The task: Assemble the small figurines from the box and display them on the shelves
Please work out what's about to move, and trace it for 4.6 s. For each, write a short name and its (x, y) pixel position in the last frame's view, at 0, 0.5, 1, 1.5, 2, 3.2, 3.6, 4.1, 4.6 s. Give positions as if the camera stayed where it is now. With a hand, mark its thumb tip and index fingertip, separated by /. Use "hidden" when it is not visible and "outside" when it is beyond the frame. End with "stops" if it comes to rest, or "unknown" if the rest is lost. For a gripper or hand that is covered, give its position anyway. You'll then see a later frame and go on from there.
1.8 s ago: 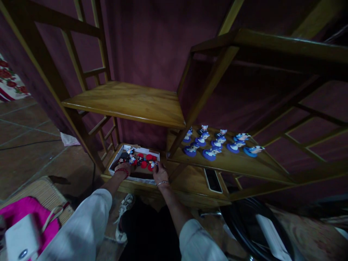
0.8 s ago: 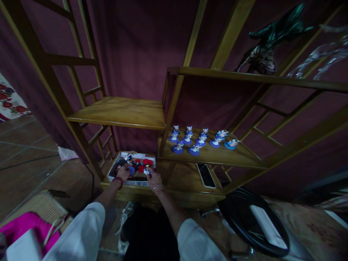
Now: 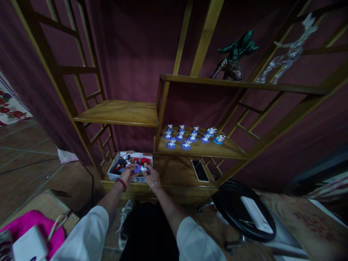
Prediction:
small white and purple figurine: (145, 170) (146, 172) (145, 173) (147, 173) (151, 174) (163, 181) stops
round purple figurine base: (137, 169) (140, 172) (140, 174) (142, 175) (145, 175) (153, 182) (153, 182) stops
left hand: (136, 167)/(137, 164) (142, 170)/(142, 168) (139, 171)/(140, 167) (140, 171)/(143, 168) (142, 173)/(146, 169) (149, 180)/(151, 177) stops
right hand: (145, 172)/(143, 166) (145, 174)/(143, 168) (146, 176)/(144, 169) (147, 175)/(146, 169) (152, 177)/(151, 169) (162, 185)/(160, 175) (164, 183)/(162, 174) stops

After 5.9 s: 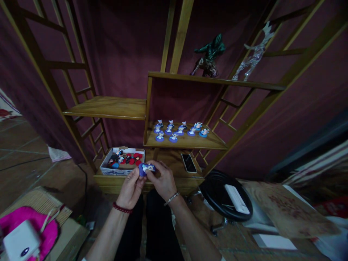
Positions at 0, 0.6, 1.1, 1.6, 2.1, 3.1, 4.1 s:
small white and purple figurine: (149, 167) (150, 168) (149, 169) (146, 170) (145, 173) (145, 169) (145, 170)
round purple figurine base: (142, 170) (142, 169) (141, 170) (140, 173) (141, 177) stops
right hand: (148, 171)/(146, 164) (148, 170)/(146, 165) (148, 171)/(145, 166) (146, 171)/(140, 167) (146, 174)/(138, 171) (145, 174)/(141, 164) (143, 174)/(142, 168)

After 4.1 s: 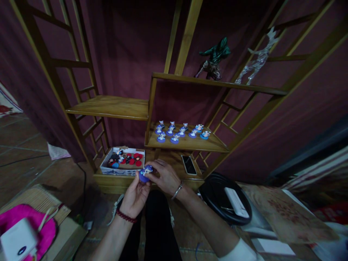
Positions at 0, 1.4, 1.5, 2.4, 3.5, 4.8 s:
small white and purple figurine: (147, 170) (151, 164) (152, 164) (176, 161) (194, 147) (189, 138)
round purple figurine base: (144, 177) (151, 170) (152, 169) (175, 166) (192, 152) (189, 142)
left hand: (139, 173)/(144, 172) (147, 168)/(151, 167) (147, 168)/(152, 167) (169, 164)/(171, 164) (189, 158)/(191, 151) (193, 155)/(187, 142)
right hand: (145, 175)/(144, 168) (151, 176)/(152, 159) (152, 175)/(154, 159) (175, 170)/(176, 157) (191, 155)/(193, 146) (188, 145)/(189, 138)

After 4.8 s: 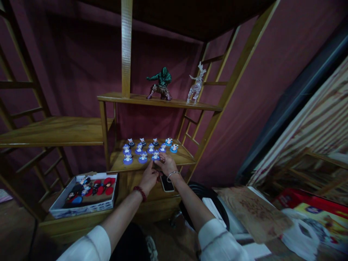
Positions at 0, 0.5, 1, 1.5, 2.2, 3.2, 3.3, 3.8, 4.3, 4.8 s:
left hand: (158, 174)/(154, 160) (158, 173)/(153, 160) (158, 174)/(151, 160) stops

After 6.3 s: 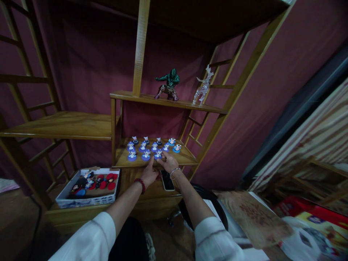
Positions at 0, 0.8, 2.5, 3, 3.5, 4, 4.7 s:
left hand: (159, 174)/(153, 158) (158, 175)/(153, 158) (132, 187)/(136, 186) (112, 194)/(115, 192) (103, 193)/(107, 190) (94, 194)/(97, 193) (77, 191)/(76, 188)
right hand: (158, 160)/(158, 153) (158, 160)/(159, 154) (136, 187)/(131, 184) (116, 194)/(110, 190) (106, 191)/(101, 191) (103, 191)/(98, 192) (104, 191)/(101, 192)

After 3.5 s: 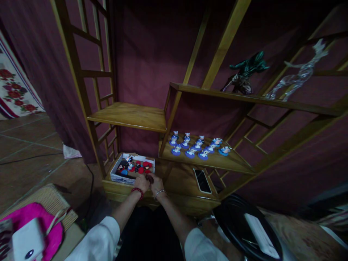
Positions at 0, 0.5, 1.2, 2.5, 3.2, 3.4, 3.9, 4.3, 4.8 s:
left hand: (147, 179)/(148, 178) (138, 178)/(140, 178) (124, 172)/(123, 169) (127, 173)/(125, 169) (127, 173)/(125, 170) (126, 173)/(125, 170) (128, 174)/(125, 171) (129, 175)/(126, 173) unknown
right hand: (149, 179)/(145, 177) (146, 177)/(141, 177) stops

